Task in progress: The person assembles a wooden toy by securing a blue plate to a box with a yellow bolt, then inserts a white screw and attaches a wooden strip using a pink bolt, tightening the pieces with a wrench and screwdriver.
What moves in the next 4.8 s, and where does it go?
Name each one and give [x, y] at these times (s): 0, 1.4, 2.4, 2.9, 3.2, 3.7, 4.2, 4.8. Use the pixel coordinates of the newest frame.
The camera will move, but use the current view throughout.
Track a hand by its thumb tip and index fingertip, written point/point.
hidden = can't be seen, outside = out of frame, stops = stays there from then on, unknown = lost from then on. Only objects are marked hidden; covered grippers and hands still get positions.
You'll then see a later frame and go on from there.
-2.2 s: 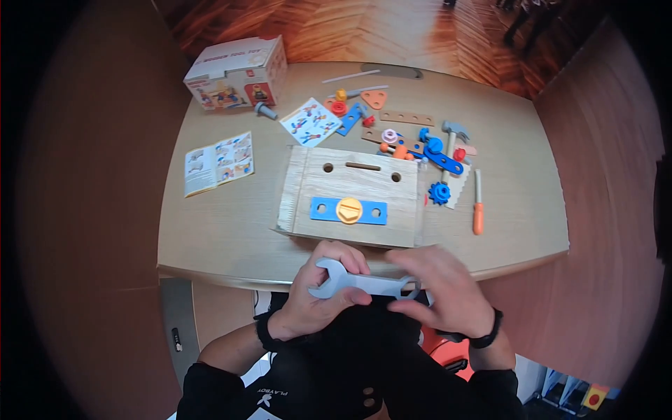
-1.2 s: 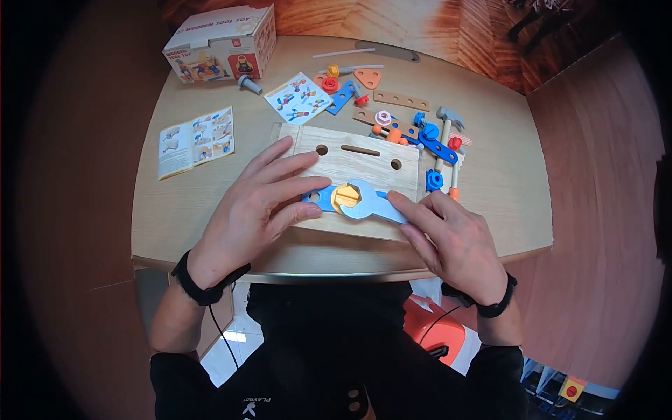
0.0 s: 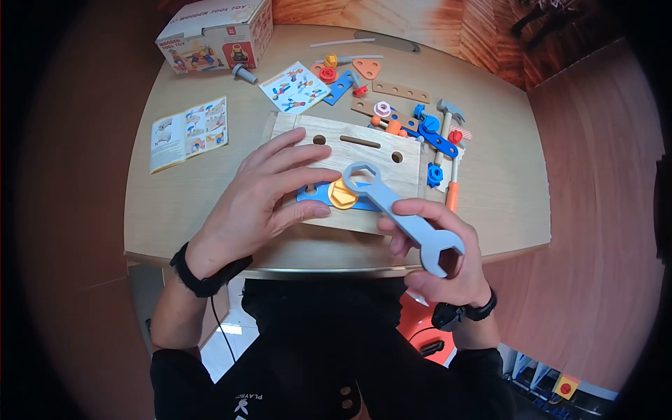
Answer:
gray toy wrench: [404, 217] [355, 242] [335, 242] [337, 240] [346, 241] [356, 242] [351, 242] [349, 241]
left hand: [320, 217]/[329, 179] [318, 208]/[340, 172] [316, 201]/[341, 170] [316, 210]/[333, 172] [317, 208]/[332, 171] [319, 212]/[329, 174] [317, 216]/[327, 174] [311, 202]/[316, 174]
right hand: [407, 283]/[402, 202] [355, 284]/[350, 233] [331, 295]/[339, 225] [336, 287]/[354, 215] [351, 287]/[360, 216] [370, 281]/[368, 215] [363, 284]/[359, 222] [361, 275]/[352, 258]

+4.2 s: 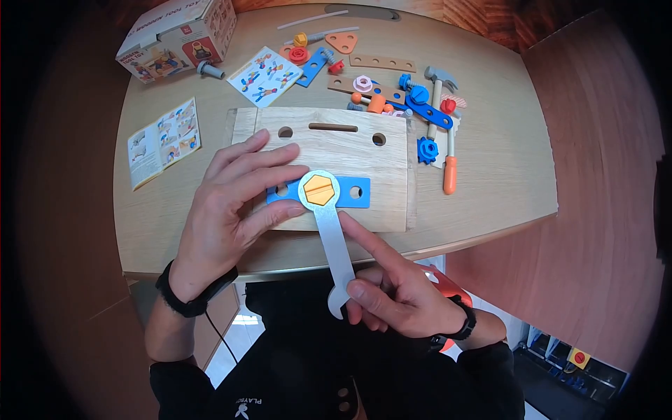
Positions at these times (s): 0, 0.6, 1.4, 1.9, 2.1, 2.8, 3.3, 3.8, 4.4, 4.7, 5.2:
gray toy wrench: [334, 244] [329, 244] [287, 240] [410, 239] [403, 186] [367, 167] [353, 156] [348, 149] [346, 150] [343, 152] [356, 159]
left hand: [293, 218]/[298, 170] [283, 205]/[283, 173] [282, 207]/[284, 174] [285, 216]/[283, 171] [290, 235]/[289, 175] [309, 231]/[300, 177] [322, 230]/[318, 167] [316, 224]/[310, 169] stops
right hand: [352, 291]/[342, 219] [347, 281]/[338, 261] [274, 267]/[256, 270] [398, 278]/[373, 271] [443, 187]/[425, 186] [384, 130]/[399, 134] [363, 113]/[380, 109] [371, 140]/[362, 122] [369, 157]/[354, 128] [365, 152]/[357, 124] [377, 159]/[368, 133]

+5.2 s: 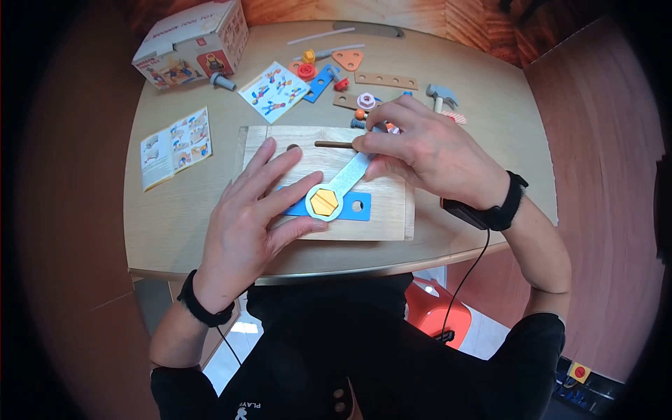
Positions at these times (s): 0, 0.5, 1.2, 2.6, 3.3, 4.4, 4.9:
gray toy wrench: [353, 170] [356, 169] [477, 128] hidden [478, 176] stops
wooden toolbox with blue plate: [328, 184] [329, 186] [306, 186] [295, 177] [301, 170] [303, 176] [302, 175]
yellow hex bolt: [324, 203] [326, 205] [291, 207] [290, 189] [295, 122] [291, 133] [284, 135]
red-headed bolt: [448, 122] [448, 122] [448, 122] [455, 124] [351, 238] [314, 225] [311, 212]
left hand: [313, 230]/[317, 178] [315, 230]/[316, 180] [294, 257]/[289, 189] [307, 235]/[308, 219] [297, 202]/[316, 182] [295, 211]/[300, 185] [292, 217]/[303, 187]
right hand: [374, 172]/[367, 148] [377, 176]/[372, 150] [486, 152]/[492, 158] [454, 131]/[451, 122] [369, 254]/[360, 227] [331, 242]/[315, 221] [312, 234]/[326, 209]

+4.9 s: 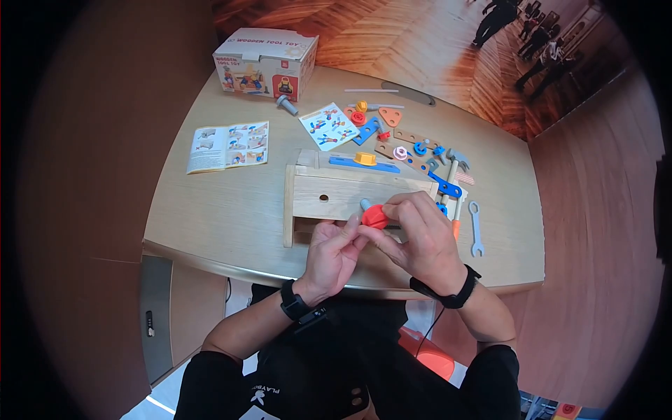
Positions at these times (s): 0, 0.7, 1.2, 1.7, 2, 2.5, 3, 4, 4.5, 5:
yellow hex bolt: [365, 159] [362, 159] [363, 191] [357, 194] [355, 196] [356, 197] [362, 196] [351, 193] stops
orange-handled screwdriver: [458, 218] [458, 218] [458, 218] [458, 218] [458, 218] [469, 229] [384, 292] [383, 288] stops
red-headed bolt: [373, 214] [379, 214] [376, 234] [377, 236] [372, 245] [374, 245] [377, 244] [365, 242] stops
left hand: [350, 219]/[362, 200] [360, 223]/[365, 205] [360, 229]/[379, 231] [359, 233]/[373, 230] [357, 232]/[370, 231] [359, 237]/[370, 231] [361, 240]/[371, 227] [363, 260]/[354, 217] [368, 259]/[354, 218] [369, 257]/[352, 217]
right hand: [368, 231]/[386, 213] [366, 218]/[395, 232] [376, 241]/[384, 261] [382, 244]/[382, 260] [459, 235]/[468, 242] [464, 242]/[468, 233] [397, 323]/[385, 309] [396, 313]/[370, 307] [391, 310]/[368, 309] [391, 309]/[371, 316]

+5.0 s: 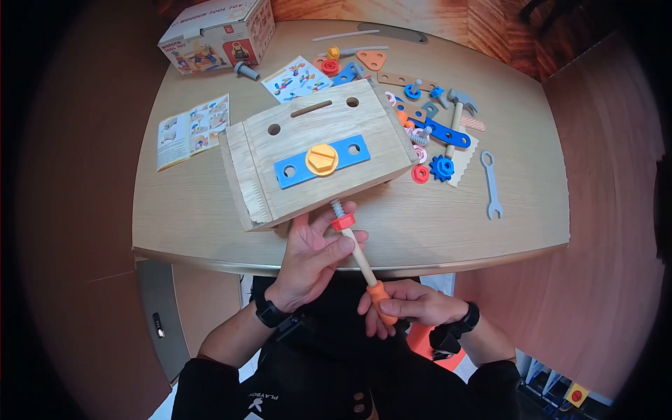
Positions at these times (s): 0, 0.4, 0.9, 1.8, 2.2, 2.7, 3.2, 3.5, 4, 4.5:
yellow hex bolt: [321, 160] [324, 159] [324, 158] [329, 150] [329, 147] [325, 161] stops
orange-handled screwdriver: [369, 275] [372, 268] [370, 272] [375, 256] [378, 248] [436, 229] [429, 174] [444, 171] [399, 200] [400, 199]
red-headed bolt: [342, 219] [343, 219] [342, 217] [348, 205] [349, 201] [345, 212] [351, 215] stops
red round nut: [420, 173] [420, 173] [420, 173] [420, 173] [420, 173] [420, 173] [417, 175] [420, 187] [368, 207] [359, 206]
left hand: [348, 240]/[325, 189] [352, 239]/[327, 188] [352, 236]/[327, 186] [351, 223]/[330, 173] [352, 221]/[334, 172] [326, 211]/[331, 182] [328, 214]/[337, 188] [328, 212]/[338, 188] [353, 223]/[361, 198] [340, 213]/[338, 192]
right hand: [380, 304]/[359, 309] [374, 293]/[367, 299] [378, 290]/[366, 303] [384, 274]/[372, 270] [395, 261]/[380, 266] [431, 249]/[433, 231] [417, 187]/[426, 169] [419, 192]/[420, 178] [380, 209]/[369, 203] [377, 208]/[366, 204]

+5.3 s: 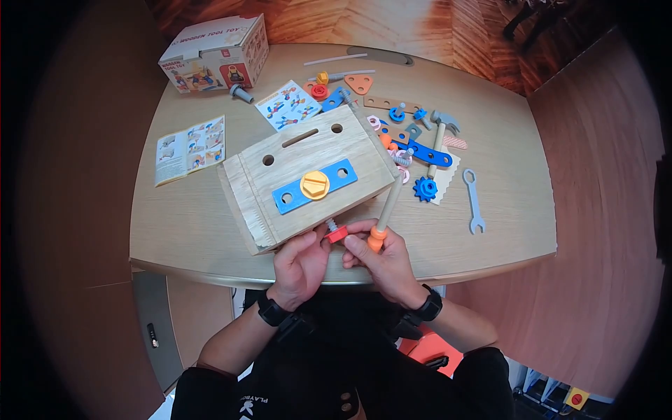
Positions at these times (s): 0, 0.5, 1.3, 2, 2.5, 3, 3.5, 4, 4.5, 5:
wooden toolbox with blue plate: [308, 178] [307, 179] [307, 178] [309, 179] [310, 180] [312, 179] [322, 175] stops
yellow hex bolt: [314, 185] [314, 185] [312, 185] [311, 186] [313, 186] [315, 183] [327, 179] stops
orange-handled screwdriver: [385, 212] [372, 210] [356, 213] [369, 213] [354, 223] [365, 245] [370, 268] [369, 275] [375, 271] [377, 269]
left hand: [309, 238]/[313, 205] [310, 234]/[314, 200] [307, 231]/[318, 203] [282, 239]/[314, 200] [279, 236]/[308, 199] [285, 232]/[307, 199] [302, 228]/[322, 200] [305, 227]/[324, 207] [319, 223]/[330, 202] [322, 222]/[336, 199]
right hand: [349, 240]/[344, 229] [334, 240]/[344, 225] [334, 240]/[345, 226] [339, 236]/[342, 228] [332, 243]/[339, 243] [363, 268]/[368, 257] [375, 288]/[376, 283] [381, 279]/[367, 283] [382, 287]/[373, 273] [384, 284]/[379, 274]

